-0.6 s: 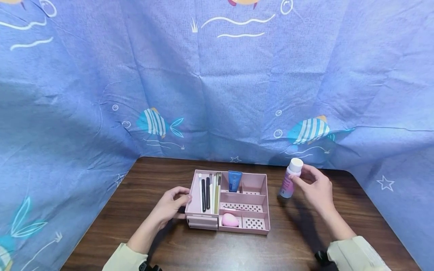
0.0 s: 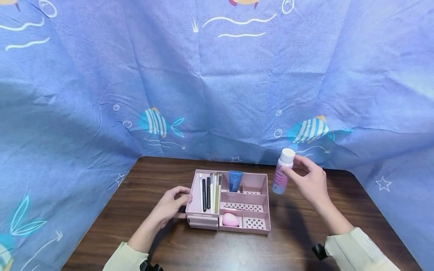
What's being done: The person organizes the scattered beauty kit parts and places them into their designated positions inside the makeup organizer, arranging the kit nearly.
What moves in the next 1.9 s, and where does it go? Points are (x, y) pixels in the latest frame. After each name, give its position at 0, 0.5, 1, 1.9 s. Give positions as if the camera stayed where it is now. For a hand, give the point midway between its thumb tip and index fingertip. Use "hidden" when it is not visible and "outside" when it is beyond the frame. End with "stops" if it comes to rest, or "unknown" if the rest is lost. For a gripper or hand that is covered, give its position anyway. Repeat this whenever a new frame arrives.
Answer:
pink bottle with white cap: (283, 172) (274, 169) (264, 172) (255, 181)
right hand: (287, 164) (278, 161) (269, 166) (258, 178)

